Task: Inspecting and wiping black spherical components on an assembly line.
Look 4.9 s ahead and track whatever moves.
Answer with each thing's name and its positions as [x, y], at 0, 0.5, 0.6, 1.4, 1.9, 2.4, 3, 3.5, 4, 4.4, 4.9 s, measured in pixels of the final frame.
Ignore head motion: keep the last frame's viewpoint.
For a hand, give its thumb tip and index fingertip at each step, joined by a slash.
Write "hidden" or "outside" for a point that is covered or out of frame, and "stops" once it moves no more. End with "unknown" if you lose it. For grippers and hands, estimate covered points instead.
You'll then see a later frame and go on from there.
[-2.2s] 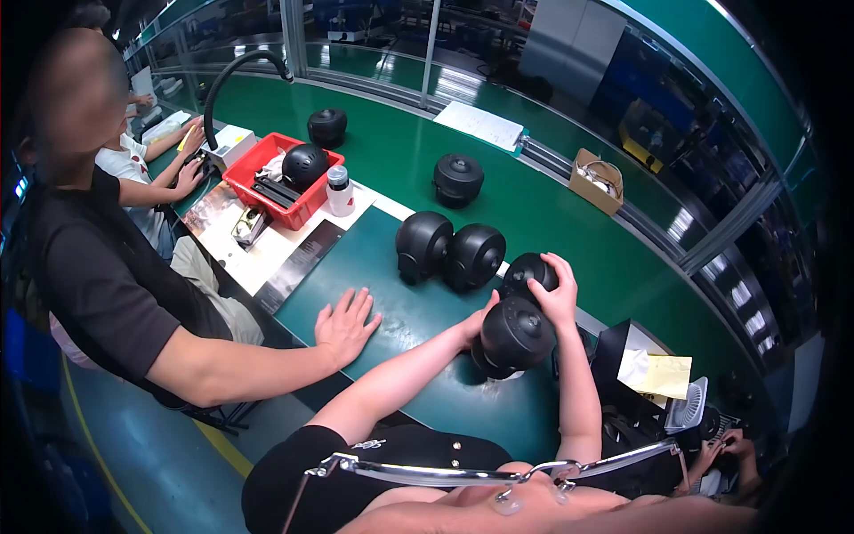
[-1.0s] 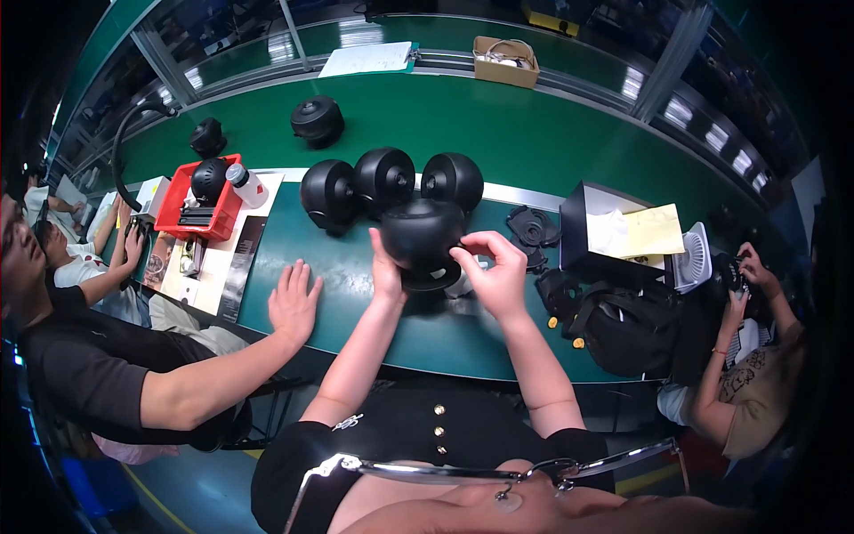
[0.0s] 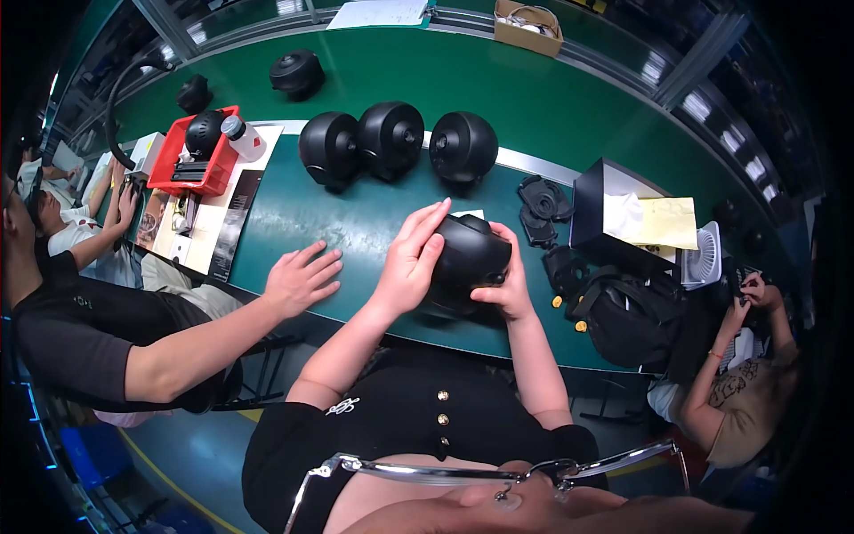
black spherical component: [466, 259] [463, 249] [464, 249] [476, 243] [507, 265] [511, 251] [557, 93] [516, 91] stops
black spherical component: [463, 147] [463, 147] [463, 147] [463, 147] [463, 147] [463, 147] [463, 147] [466, 146] [486, 183] [463, 209] [463, 211]
white wiping cloth: [468, 216] [468, 216] [468, 216] [468, 216] [468, 216] [468, 216] [468, 216] [468, 216] [461, 241] [436, 260] [436, 260]
left hand: [450, 247]/[446, 204] [446, 270]/[439, 214] [445, 269]/[439, 214] [445, 252]/[414, 196] [471, 287]/[462, 213] [474, 288]/[452, 210] [473, 192]/[429, 144] [452, 164]/[434, 134] [447, 251]/[452, 235] [473, 224]/[464, 166] [467, 224]/[450, 165]
right hand: [468, 296]/[491, 223] [458, 295]/[481, 228] [458, 296]/[481, 228] [481, 263]/[487, 227] [540, 260]/[502, 238] [496, 275]/[514, 222] [550, 115]/[572, 75] [449, 170]/[505, 128] [478, 217]/[513, 158] [460, 238]/[487, 179] [458, 246]/[478, 184]

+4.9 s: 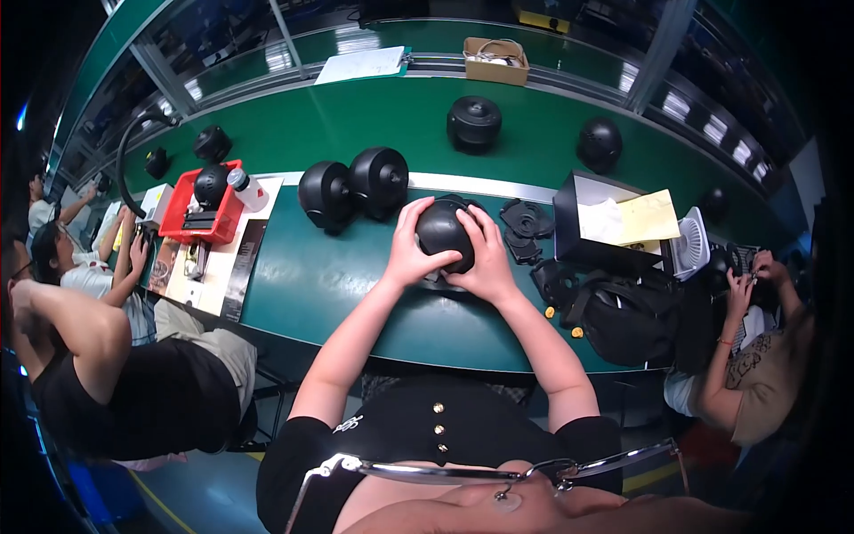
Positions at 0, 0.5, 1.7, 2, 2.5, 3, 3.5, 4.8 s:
black spherical component: [446, 235] [446, 236] [437, 232] [428, 225] [434, 235] [459, 225] [457, 223] [539, 139]
left hand: [456, 251]/[434, 200] [401, 210]/[420, 192] [400, 201]/[424, 209] [385, 199]/[410, 203] [421, 213]/[448, 219] [474, 281]/[446, 204] [473, 279]/[432, 197] [453, 244]/[452, 227]
right hand: [451, 273]/[461, 213] [455, 275]/[471, 209] [494, 256]/[501, 243] [510, 254]/[516, 245] [475, 259]/[491, 214] [493, 237]/[487, 224] [498, 232]/[480, 230] [518, 130]/[525, 119]

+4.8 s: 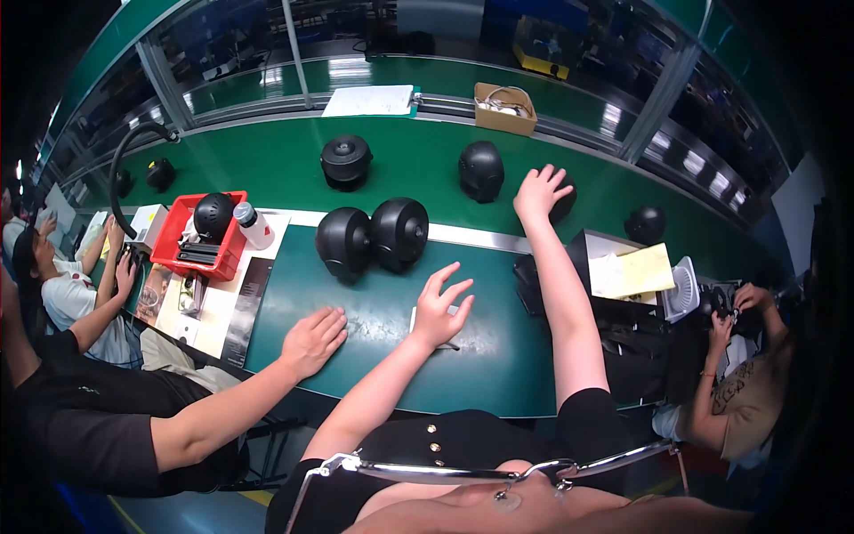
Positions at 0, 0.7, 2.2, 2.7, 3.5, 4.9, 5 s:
black spherical component: [558, 200] [539, 196] stops
black spherical component: [480, 170] [457, 261] [453, 276] [482, 292] [486, 295] [427, 314] [424, 313]
white wiping cloth: [424, 324] [424, 324] [424, 324] [424, 324] [424, 324] [439, 323] [439, 346]
left hand: [472, 299]/[472, 283] [427, 269]/[477, 279] [408, 264]/[430, 263] [445, 291]/[457, 276] [479, 324]/[472, 288] [431, 346]/[411, 317] [425, 343]/[404, 315]
right hand: [529, 185]/[536, 174] [480, 286]/[497, 220] [521, 300]/[525, 293] [527, 289]/[496, 267] [532, 284]/[491, 270] [441, 342]/[423, 328] [444, 360]/[427, 351]

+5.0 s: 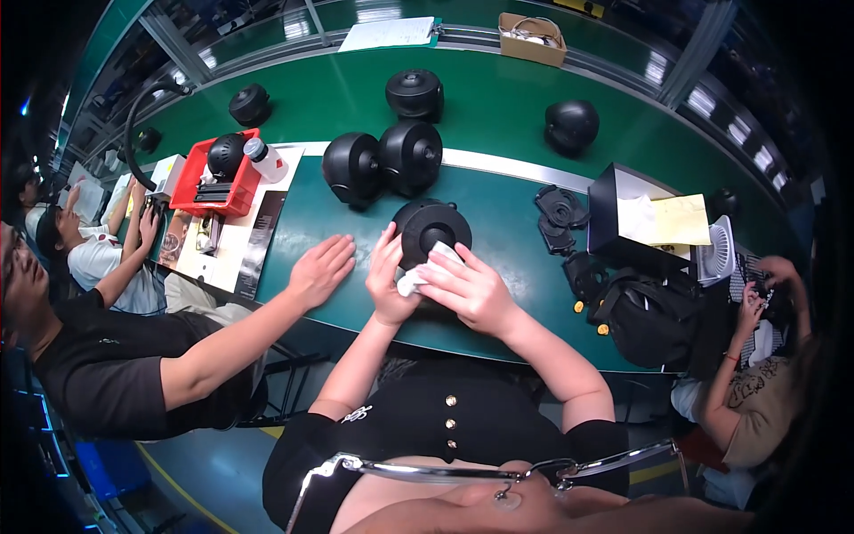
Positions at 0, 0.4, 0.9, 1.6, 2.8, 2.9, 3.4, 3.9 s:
black spherical component: [430, 239] [405, 228] [257, 219] [257, 237] stops
black spherical component: [571, 127] [571, 127] [571, 127] [518, 114] [439, 160] [438, 160] [509, 179] [517, 176]
white wiping cloth: [427, 271] [505, 242] [518, 247] stops
left hand: [431, 271]/[408, 241] [411, 262]/[375, 231] [265, 216]/[241, 219] [298, 205]/[276, 193] [391, 165]/[412, 141] [382, 161]/[405, 139] [413, 165]/[475, 174] [503, 227]/[463, 161]
right hand: [448, 290]/[429, 279] [524, 254]/[508, 241] [514, 195]/[517, 171] [503, 125]/[532, 92] [577, 192]/[581, 183] [591, 195]/[595, 185] [522, 181]/[506, 146] [540, 189]/[495, 161]

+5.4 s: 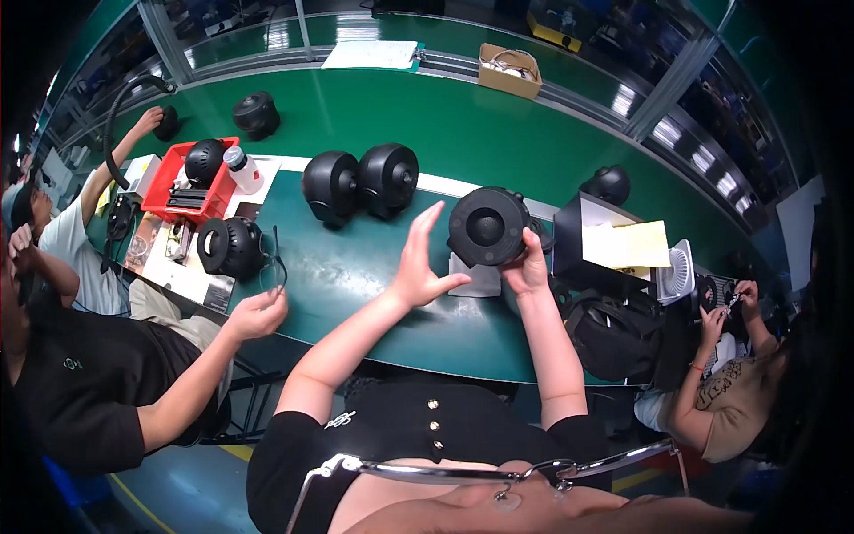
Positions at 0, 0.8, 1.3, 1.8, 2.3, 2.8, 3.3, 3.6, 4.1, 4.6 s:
black spherical component: [487, 227] [495, 238] [503, 242] [500, 244] [477, 124] [434, 113] stops
black spherical component: [608, 186] [608, 186] [608, 186] [608, 186] [608, 186] [608, 186] [446, 237] [447, 235] [423, 221] [465, 234]
white wiping cloth: [474, 276] [467, 226] [435, 235] [432, 249] stops
left hand: [466, 271]/[439, 214] [465, 242]/[463, 234] [434, 238]/[430, 224] [489, 300]/[466, 223] [465, 260]/[433, 204] [453, 248]/[441, 211] [401, 210]/[435, 216] [386, 210]/[422, 212] [362, 209]/[396, 206] [389, 216]/[428, 221]
right hand: [526, 228]/[507, 211] [517, 244]/[502, 227] [531, 255]/[505, 228] [526, 259]/[493, 231] [478, 147]/[501, 113] [498, 151]/[516, 123] [460, 274]/[462, 223] [466, 238]/[482, 207] [515, 261]/[521, 258] [480, 254]/[493, 225]

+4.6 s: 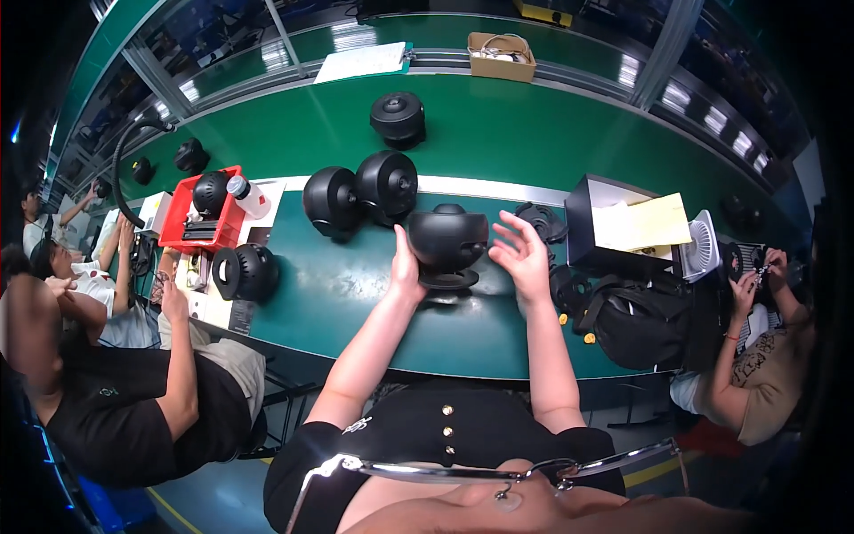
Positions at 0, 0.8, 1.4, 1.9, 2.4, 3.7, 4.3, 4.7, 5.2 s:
black spherical component: [398, 119] [398, 119] [398, 119] [318, 107] [271, 138] stops
black spherical component: [447, 243] [452, 260] [480, 255] [482, 248] [501, 240] [411, 246] [425, 250] [445, 260] [460, 255]
white wiping cloth: [435, 254] [435, 254] [435, 254] [435, 254] [435, 254] [450, 262] [430, 265] [498, 248] [455, 258]
left hand: [394, 224]/[436, 224] [480, 262]/[468, 230] [349, 134]/[323, 108] [332, 140]/[321, 114] [302, 108]/[300, 92] [409, 272]/[385, 243] [419, 273]/[410, 240] [439, 286]/[406, 208] [461, 286]/[455, 219]
right hand: [488, 252]/[499, 220] [464, 285]/[491, 225] [504, 281]/[517, 221] [509, 278]/[522, 222] [528, 259]/[520, 227] [461, 263]/[456, 245] [464, 285]/[438, 270] [514, 258]/[508, 233] [474, 289]/[458, 262]

